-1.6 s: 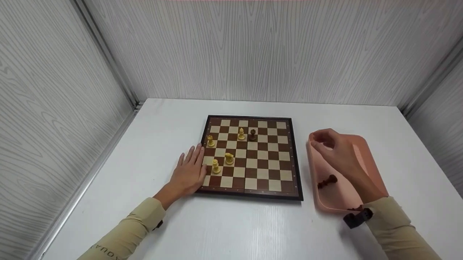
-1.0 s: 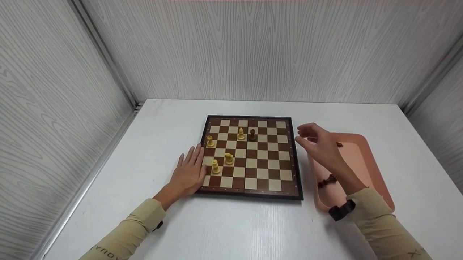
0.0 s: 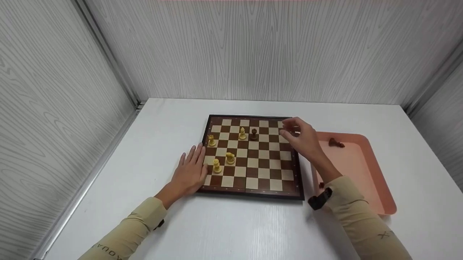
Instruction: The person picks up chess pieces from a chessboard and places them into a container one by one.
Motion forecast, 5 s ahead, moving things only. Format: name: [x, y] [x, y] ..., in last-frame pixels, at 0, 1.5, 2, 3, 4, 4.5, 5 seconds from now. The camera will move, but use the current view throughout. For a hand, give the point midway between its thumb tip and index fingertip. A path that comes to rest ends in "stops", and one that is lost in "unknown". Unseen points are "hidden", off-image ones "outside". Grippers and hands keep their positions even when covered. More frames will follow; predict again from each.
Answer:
dark brown chess pawn: [254, 134] [254, 134] [254, 134] [254, 134] [268, 128] [278, 131] [289, 135]
right hand: [278, 124] [259, 128] [253, 129] [251, 128] [263, 120] [275, 123] [287, 127]

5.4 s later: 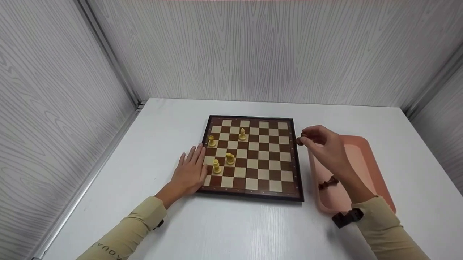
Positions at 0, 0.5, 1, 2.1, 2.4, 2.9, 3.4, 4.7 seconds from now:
dark brown chess pawn: [301, 139] [320, 147] [333, 152] [335, 168] stops
right hand: [299, 132] [317, 140] [331, 144] [341, 150] [338, 149] [324, 145] [310, 138] [271, 130]

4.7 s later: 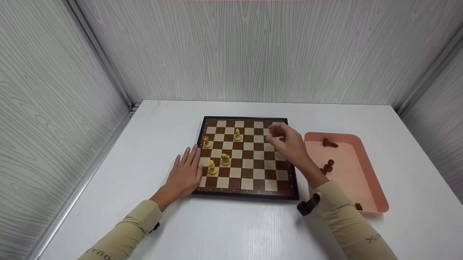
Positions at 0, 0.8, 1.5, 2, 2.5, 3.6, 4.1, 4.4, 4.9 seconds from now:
cream chess bishop: [237, 135] [237, 135] [237, 135] [237, 135] [237, 135] [244, 131] [255, 131] [261, 130] [274, 134]
right hand: [265, 129] [250, 128] [236, 129] [235, 128] [234, 128] [241, 124] [252, 123] [259, 124] [271, 127]

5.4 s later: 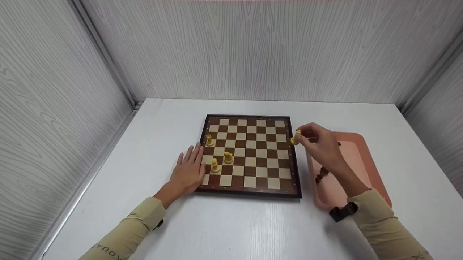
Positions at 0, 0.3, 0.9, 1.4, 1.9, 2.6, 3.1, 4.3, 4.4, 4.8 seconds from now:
cream chess bishop: [296, 137] [307, 139] [328, 143] [343, 148] [353, 155] [367, 180] stops
right hand: [294, 131] [305, 132] [326, 136] [341, 141] [349, 147] [349, 151] [332, 145] [285, 133] [281, 132] [264, 131]

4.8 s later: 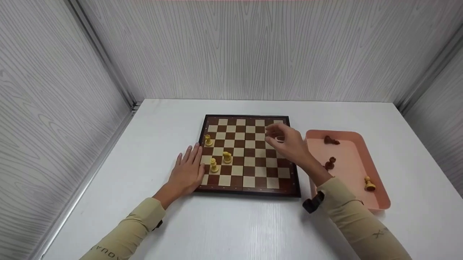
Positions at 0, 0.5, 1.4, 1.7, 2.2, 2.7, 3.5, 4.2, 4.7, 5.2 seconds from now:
cream chess rook: [208, 140] [208, 140] [208, 140] [208, 140] [208, 140] [207, 141] [210, 137] [226, 136] [236, 134] [254, 132]
right hand: [262, 131] [243, 129] [220, 131] [215, 131] [208, 133] [204, 134] [207, 131] [222, 129] [232, 128] [250, 125]

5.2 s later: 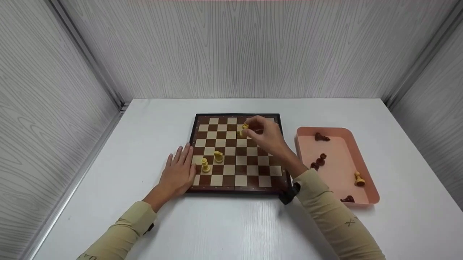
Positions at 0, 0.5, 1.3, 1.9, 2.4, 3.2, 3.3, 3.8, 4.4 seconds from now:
cream chess rook: [245, 131] [263, 131] [298, 135] [312, 142] [312, 152] [307, 155] stops
right hand: [240, 124] [260, 125] [296, 129] [310, 136] [314, 140] [298, 138] [293, 138] [271, 139] [246, 140]

